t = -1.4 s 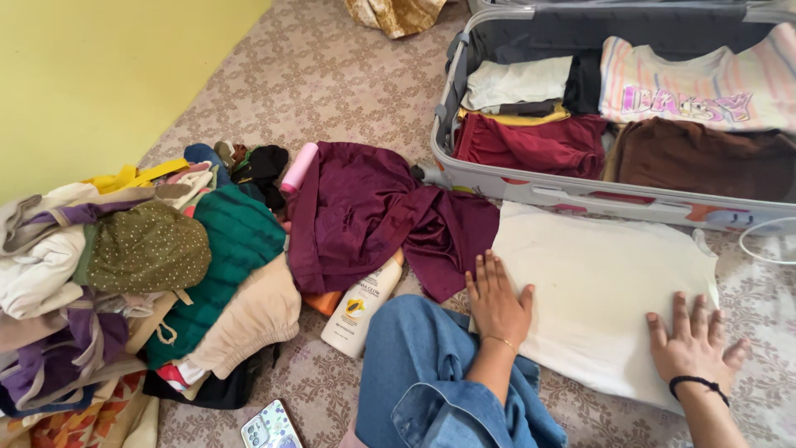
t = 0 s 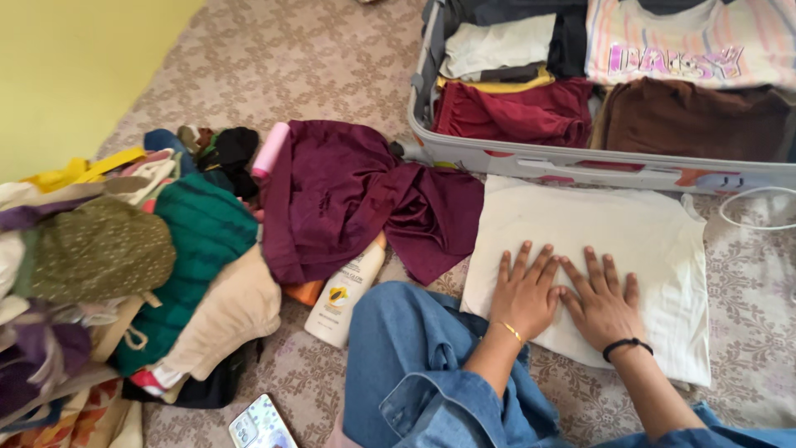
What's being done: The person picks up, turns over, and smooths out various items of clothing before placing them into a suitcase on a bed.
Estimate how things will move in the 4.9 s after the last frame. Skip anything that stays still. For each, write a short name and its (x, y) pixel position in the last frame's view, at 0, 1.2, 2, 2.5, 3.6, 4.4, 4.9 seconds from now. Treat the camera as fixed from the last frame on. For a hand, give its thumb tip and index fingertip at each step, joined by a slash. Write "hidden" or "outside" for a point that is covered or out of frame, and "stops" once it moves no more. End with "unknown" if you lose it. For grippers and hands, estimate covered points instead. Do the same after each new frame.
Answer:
white sleeveless top: (588, 268) (588, 268) (593, 277) (582, 232) (574, 308) (612, 265) (629, 250)
left hand: (558, 289)/(554, 256) (488, 249)/(460, 222) (507, 321)/(522, 298) (440, 204)/(462, 179) (543, 200)/(562, 133) (530, 200)/(533, 190) (547, 200)/(560, 189)
right hand: (562, 294)/(566, 258) (673, 290)/(706, 260) (634, 340)/(630, 324) (697, 228)/(698, 200) (600, 202)/(594, 136) (711, 213)/(690, 213) (746, 169)/(725, 174)

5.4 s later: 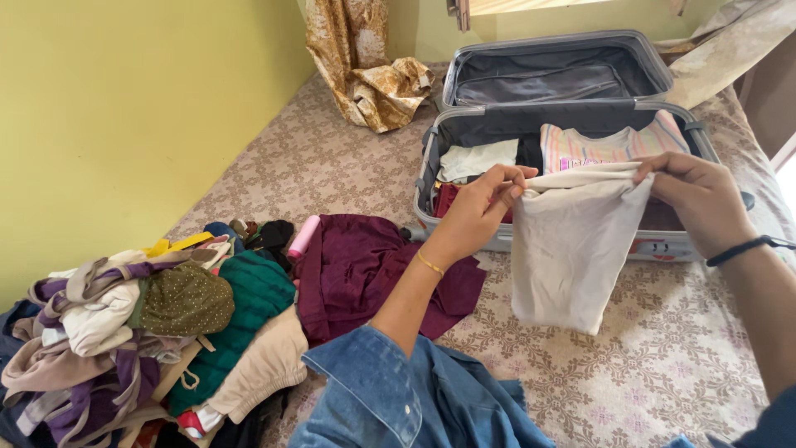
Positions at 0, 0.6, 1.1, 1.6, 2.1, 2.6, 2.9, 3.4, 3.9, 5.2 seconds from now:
white sleeveless top: (572, 246) (576, 375) (570, 345) (557, 334) (534, 270) (492, 182) (487, 149) (527, 158) (518, 212) (482, 163)
left hand: (517, 188)/(521, 184) (542, 406)/(549, 404) (535, 341)/(501, 329) (533, 343)/(530, 325) (499, 288)/(500, 239) (475, 193)/(475, 160) (470, 156)/(467, 129) (510, 174)/(504, 140) (495, 211)/(496, 191) (479, 170)/(470, 156)
right hand: (650, 183)/(638, 181) (653, 415)/(640, 418) (604, 330)/(645, 331) (578, 345)/(581, 329) (559, 279)/(571, 225) (519, 187)/(530, 165) (511, 146)/(518, 128) (553, 171)/(562, 123) (546, 198)/(545, 188) (483, 170)/(484, 154)

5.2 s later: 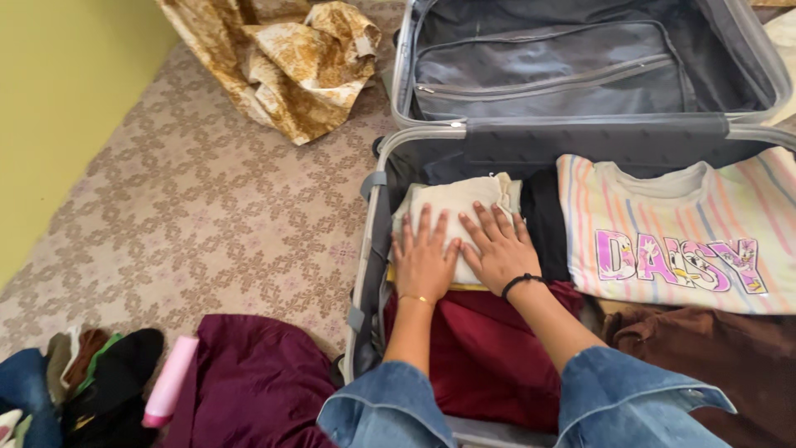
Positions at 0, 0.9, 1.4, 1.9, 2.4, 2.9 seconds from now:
left hand: (455, 244)/(440, 212) (537, 370)/(572, 347) (563, 315)/(551, 272) (506, 351)/(468, 301) (435, 429)/(392, 379) outside/(384, 422)
right hand: (462, 246)/(464, 211) (592, 336)/(596, 298) (730, 411)/(753, 361) (752, 411)/outside outside outside

